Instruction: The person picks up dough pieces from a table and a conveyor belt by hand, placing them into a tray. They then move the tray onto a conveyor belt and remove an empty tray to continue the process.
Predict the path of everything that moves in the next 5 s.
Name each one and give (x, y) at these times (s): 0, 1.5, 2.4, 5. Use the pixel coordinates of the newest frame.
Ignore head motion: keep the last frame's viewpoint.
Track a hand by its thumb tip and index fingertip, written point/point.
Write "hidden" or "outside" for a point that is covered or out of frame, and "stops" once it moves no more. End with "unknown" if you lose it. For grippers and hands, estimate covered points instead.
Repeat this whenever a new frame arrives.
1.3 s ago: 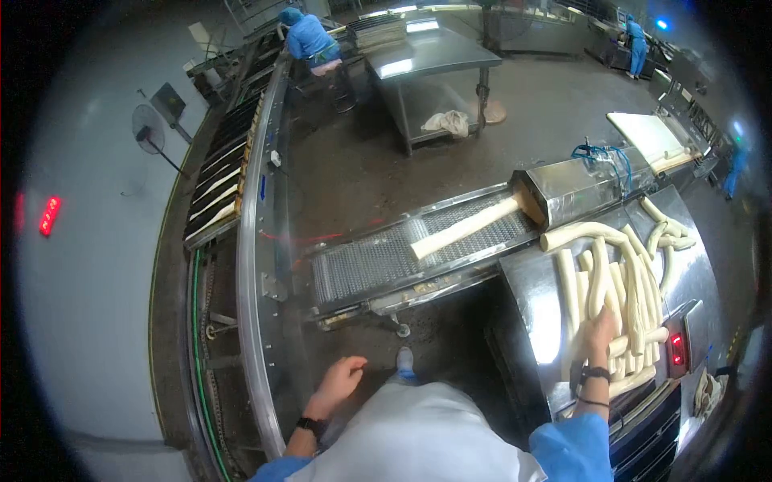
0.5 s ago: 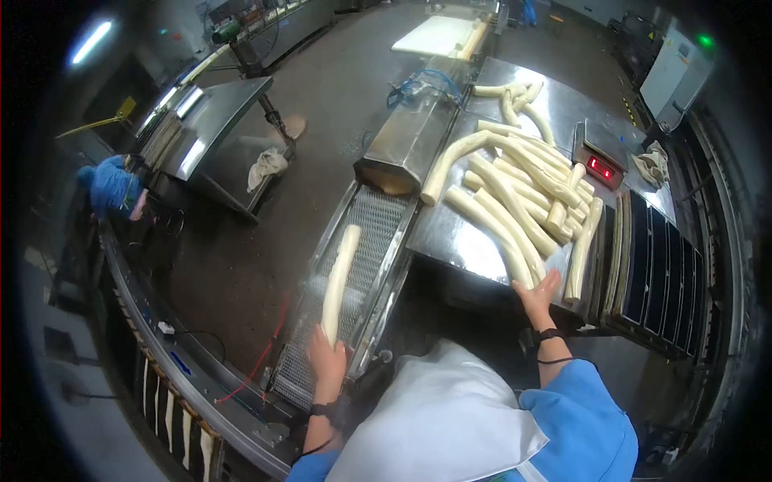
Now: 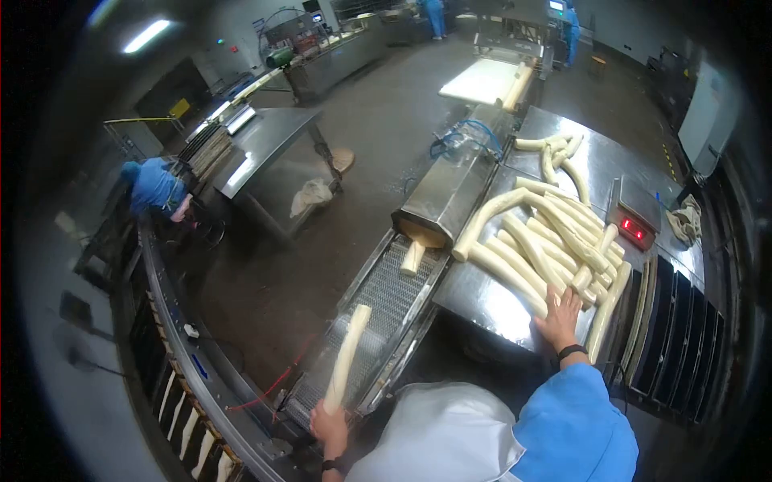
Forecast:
long dough log: (345, 358) (399, 302) (305, 401) outside
long dough log: (414, 255) (387, 290) (321, 379) outside
bunch of dough logs: (528, 259) (523, 268) (538, 280) (538, 280)
left hand: (341, 410)/(324, 402) (366, 344)/(357, 334) (299, 418)/(304, 403) outside
right hand: (538, 319)/(554, 285) (537, 335)/(533, 303) (529, 352)/(531, 329) (535, 345)/(533, 352)

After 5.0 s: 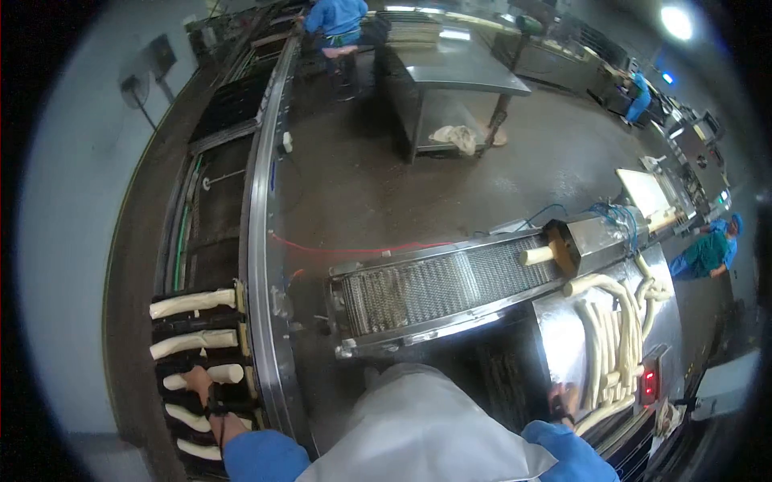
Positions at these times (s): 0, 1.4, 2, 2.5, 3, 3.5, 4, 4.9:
long dough log: (538, 255) (527, 266) (589, 334) (589, 334) (589, 334) (561, 340) (553, 331) hidden
bunch of dough logs: (600, 347) (600, 347) (600, 347) (615, 321) (613, 321) (593, 332) (590, 336) (218, 414)
left hand: (192, 358)/(190, 353) (199, 399)/(185, 399) (409, 271)/(412, 254) (504, 308)/(509, 298) (570, 343)/(574, 338) (574, 351)/(568, 338) (588, 333)/(581, 328) (200, 446)/(196, 428)
right hand: (564, 381)/(560, 385) (563, 280)/(567, 274) (607, 370)/(619, 369) (619, 336)/(623, 333) (617, 346)/(628, 343) (601, 347)/(599, 349) (591, 357)/(584, 356) (224, 425)/(209, 395)

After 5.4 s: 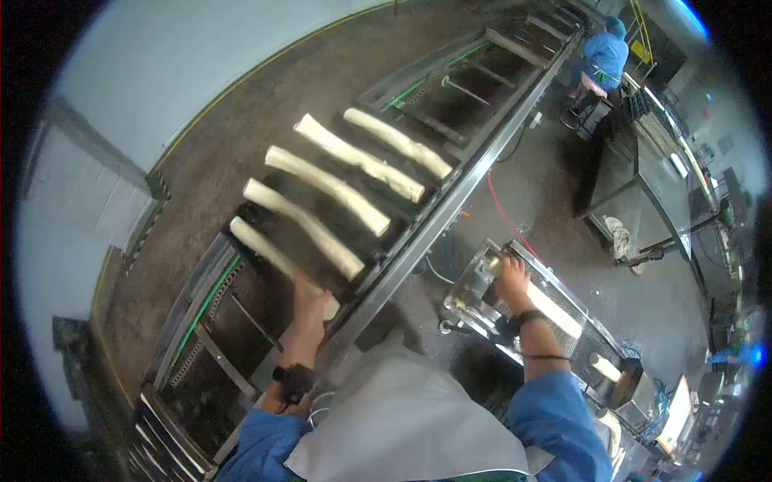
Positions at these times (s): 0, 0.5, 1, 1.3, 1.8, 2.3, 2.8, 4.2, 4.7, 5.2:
bunch of dough logs: (327, 187) (327, 187) (282, 261) (274, 293) (247, 314) hidden hidden (472, 89) stops
long dough log: (549, 308) (561, 289) (625, 359) (586, 343) (567, 322) (612, 373) (581, 468) stops
long dough log: (606, 368) (606, 368) (606, 368) (585, 363) (568, 342) (609, 373) (581, 460) stops
black five-slot baking tray: outside outside outside outside outside outside outside (534, 312) (306, 275) (320, 232)
left hand: (329, 293)/(305, 267) (285, 264)/(268, 246) (293, 277)/(275, 257) (280, 289)/(261, 276) (276, 279)/(259, 270) (416, 223)/(415, 200) (596, 335)/(604, 330) (439, 311)/(437, 312) (236, 372)/(241, 371) (259, 312)/(277, 309)
right hand: (499, 275)/(505, 259) (578, 285)/(577, 282) (615, 331)/(622, 320) (549, 334)/(547, 324) (537, 315)/(537, 301) (631, 418)/(634, 424) outside (612, 391)/(618, 391) (418, 202)/(420, 192) (550, 270)/(557, 253)

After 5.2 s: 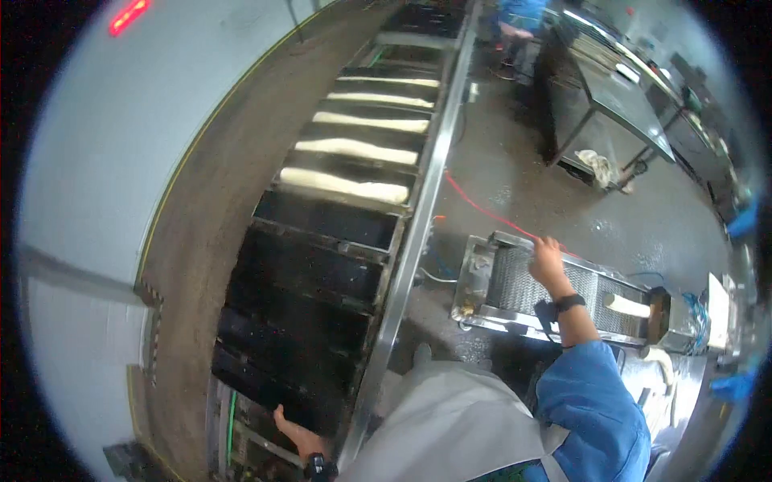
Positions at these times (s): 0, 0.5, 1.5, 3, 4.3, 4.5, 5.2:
black five-slot baking tray: (308, 307) (330, 238) hidden outside stops
long dough log: (628, 306) (624, 303) (648, 399) hidden hidden hidden hidden
bunch of dough logs: hidden hidden (645, 418) (585, 474) outside outside outside
long dough log: hidden hidden (608, 264) (608, 264) (608, 264) (608, 264) (541, 252)
left hand: (282, 407)/(297, 396) (316, 340)/(298, 340) (642, 411)/(640, 390) (553, 476)/(557, 459) outside outside outside
right hand: (534, 261)/(535, 241) (604, 297)/(606, 288) (655, 422)/(654, 427) (595, 445)/(589, 428) outside outside (562, 297)/(568, 282)

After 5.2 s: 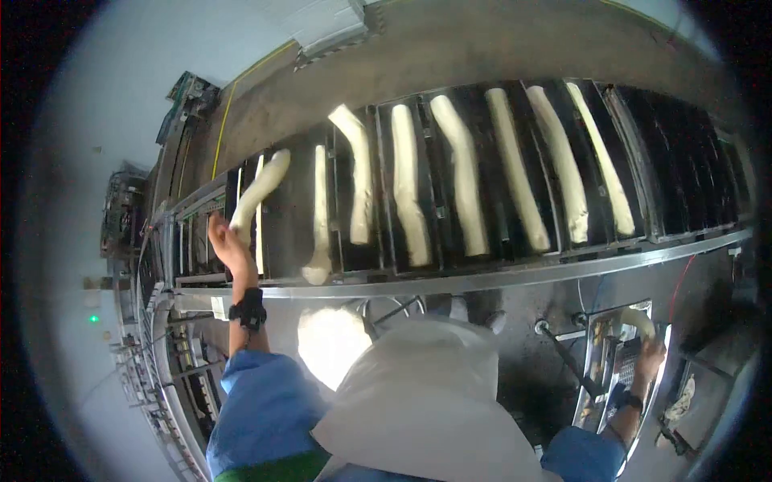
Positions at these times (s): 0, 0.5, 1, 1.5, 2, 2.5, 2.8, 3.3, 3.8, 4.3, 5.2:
bunch of dough logs: (289, 199) (289, 205) (270, 203) (237, 208) (237, 208) hidden hidden hidden hidden hidden hidden
long dough log: (641, 325) (657, 335) (698, 183) (544, 155) (544, 155) (481, 102) (525, 102) stops
long dough log: hidden hidden hidden (672, 334) (662, 309) (681, 108) (477, 96) (563, 49) (542, 17) (542, 17) (461, 112)
long dough log: hidden hidden hidden hidden hidden (719, 371) (719, 371) (719, 371) (691, 278) (637, 273) (502, 142)
pair of dough logs: outside outside outside outside outside outside outside outside (448, 480) outside (624, 191)
left hand: (243, 227)/(232, 215) (280, 238)/(276, 224) (282, 244)/(281, 221) (271, 222)/(273, 217) (389, 180)/(390, 157) (464, 121)/(455, 117) (468, 123)/(440, 113) (563, 103)/(562, 80) (634, 200)/(651, 200) (609, 244)/(609, 245) (464, 123)/(442, 111)
right hand: (646, 340)/(653, 344) (660, 342)/(663, 341) (696, 207)/(697, 179) (651, 326)/(660, 315) (648, 322)/(656, 315) (604, 161)/(620, 134) (590, 267)/(603, 258) (552, 426)/(556, 435) (428, 474)/outside (420, 481)/outside (659, 245)/(657, 224)

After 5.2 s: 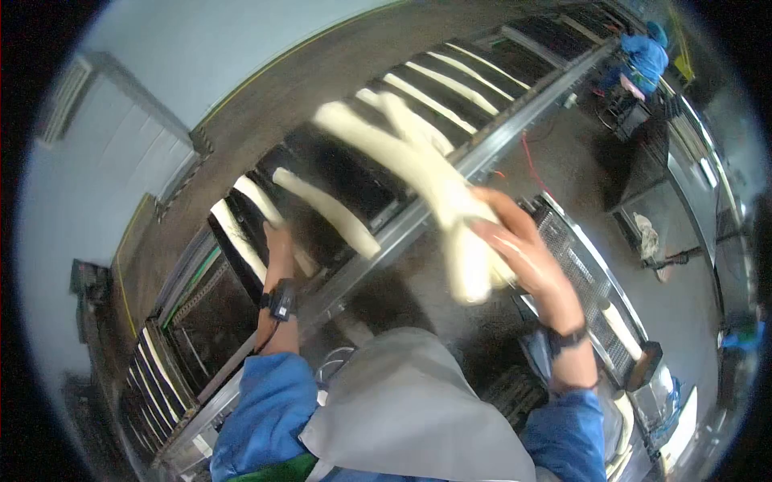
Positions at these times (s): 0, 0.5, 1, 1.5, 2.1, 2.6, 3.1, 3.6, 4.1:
long dough log: (328, 211) (320, 244) (275, 205) (275, 205) hidden hidden hidden hidden hidden
pair of dough logs: (434, 187) (347, 180) (307, 211) (266, 227) hidden hidden hidden hidden hidden
long dough log: (621, 328) (621, 328) (621, 328) (605, 262) (599, 401) (624, 400) (624, 400) (624, 400) (623, 382)
long dough log: hidden hidden hidden hidden hidden (536, 478) (575, 403) (576, 389) (567, 393)
long dough log: hidden hidden hidden (651, 284) (651, 284) (651, 284) (642, 263) (630, 345) (603, 361)
pair of dough logs: hidden hidden hidden hidden (613, 455) (613, 455) (613, 455) (615, 439) (577, 418)
left hand: (287, 220)/(267, 219) (351, 275)/(326, 256) (294, 233)/(277, 208) (285, 225)/(279, 211) (206, 248)/(204, 239) (530, 188)/(541, 183) (575, 216)/(585, 205) (570, 350)/(571, 342) (565, 382)/(564, 377)
right hand: (475, 225)/(471, 198) (463, 257)/(457, 247) (549, 252)/(550, 236) (579, 255)/(587, 246) (563, 421)/(557, 429) (526, 465)/(521, 480) (572, 407)/(578, 413) (588, 445)/(591, 458) (555, 414)/(545, 420)

